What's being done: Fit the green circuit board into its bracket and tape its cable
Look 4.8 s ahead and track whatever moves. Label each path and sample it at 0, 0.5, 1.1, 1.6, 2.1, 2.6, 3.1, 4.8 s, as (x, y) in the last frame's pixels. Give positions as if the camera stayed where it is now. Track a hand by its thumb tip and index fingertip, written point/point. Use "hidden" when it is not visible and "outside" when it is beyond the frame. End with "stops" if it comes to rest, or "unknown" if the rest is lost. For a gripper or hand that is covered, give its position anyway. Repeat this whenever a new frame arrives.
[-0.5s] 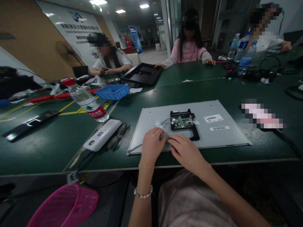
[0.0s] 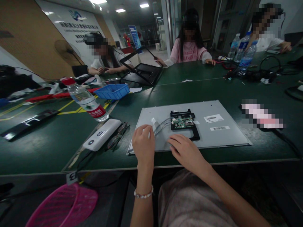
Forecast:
short white tape strip: (196, 122) (196, 122) (196, 122) (195, 122) (203, 116) (206, 116) (205, 116) hidden
left hand: (151, 129)/(153, 128) (148, 133)/(152, 129) (152, 133)/(158, 129) (153, 133)/(160, 131) (162, 122)/(167, 120) (174, 112)/(175, 113) (192, 102)/(191, 104) (175, 130)/(177, 110)
right hand: (172, 147)/(166, 143) (173, 147)/(166, 144) (198, 115)/(194, 115) (198, 123)/(195, 121) (207, 116)/(205, 117) (210, 112)/(209, 113) (209, 112)/(208, 113) unknown

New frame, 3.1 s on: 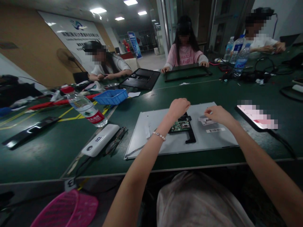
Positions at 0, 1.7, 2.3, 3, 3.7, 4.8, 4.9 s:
left hand: (188, 106)/(187, 108) (172, 134)/(174, 113) stops

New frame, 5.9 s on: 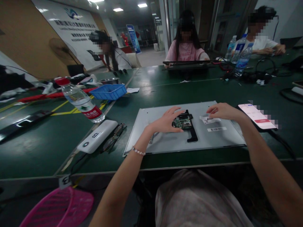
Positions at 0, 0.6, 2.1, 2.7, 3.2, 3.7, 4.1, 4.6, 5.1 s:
short white tape strip: (203, 118) (202, 119) (194, 122) stops
left hand: (183, 132)/(186, 111) (184, 126)/(188, 114) (189, 131)/(196, 121) (188, 131)/(195, 126) (188, 130)/(197, 121) (188, 131)/(195, 127) (188, 131)/(196, 122) (176, 115)/(180, 109) (148, 124)/(149, 118)
right hand: (209, 116)/(207, 114) (207, 119)/(204, 116) (197, 122)/(194, 122) (196, 124)/(192, 123) (197, 122)/(195, 122) (195, 125)/(192, 124) (195, 124)/(193, 125) (197, 120)/(196, 121) (197, 119)/(194, 120)

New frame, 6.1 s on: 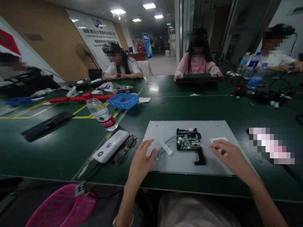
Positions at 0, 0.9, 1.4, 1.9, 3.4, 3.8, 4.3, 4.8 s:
left hand: (155, 149)/(156, 141) (163, 158)/(165, 149) (163, 159)/(164, 150) (163, 160)/(164, 150) (168, 152)/(169, 145) (169, 154)/(169, 146) stops
right hand: (214, 151)/(209, 151) (176, 156)/(176, 156) (173, 162)/(171, 158) (176, 155)/(174, 154) (173, 175)/(170, 159) (175, 176)/(170, 160) (175, 176)/(171, 161) (175, 178)/(170, 164)

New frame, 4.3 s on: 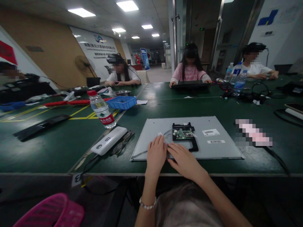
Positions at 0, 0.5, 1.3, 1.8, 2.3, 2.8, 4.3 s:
long white tape strip: (161, 136) (160, 137) (160, 138) (164, 142) (164, 138) (160, 133) (160, 131)
short white tape strip: (195, 135) (195, 135) (195, 135) (195, 135) (195, 135) (195, 133) (203, 131)
left hand: (164, 144)/(165, 138) (164, 145)/(165, 139) (163, 145)/(163, 138) (164, 143)/(163, 136) (159, 134)/(162, 131) (156, 128)/(158, 127) (185, 123)/(187, 121)
right hand: (170, 160)/(166, 148) (170, 162)/(165, 150) (169, 162)/(164, 151) (169, 162)/(165, 151) (170, 161)/(165, 152) (196, 132)/(191, 130) (203, 133)/(202, 131)

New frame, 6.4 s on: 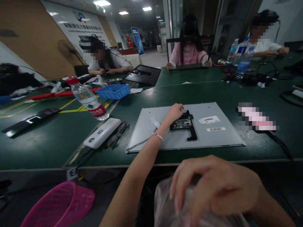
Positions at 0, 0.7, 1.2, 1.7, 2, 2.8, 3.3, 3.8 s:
left hand: (180, 111)/(183, 109) (181, 111)/(184, 109) (174, 108)/(178, 106) (173, 109)/(177, 107) (172, 109)/(177, 109) (167, 110)/(169, 110) (171, 118)/(173, 113) (170, 131)/(177, 109)
right hand: outside (191, 109)/(186, 108) (183, 111)/(180, 111) (181, 112)/(179, 110) (181, 112)/(181, 111) (194, 108)/(194, 106) (195, 109)/(194, 111) (185, 111)/(184, 112)

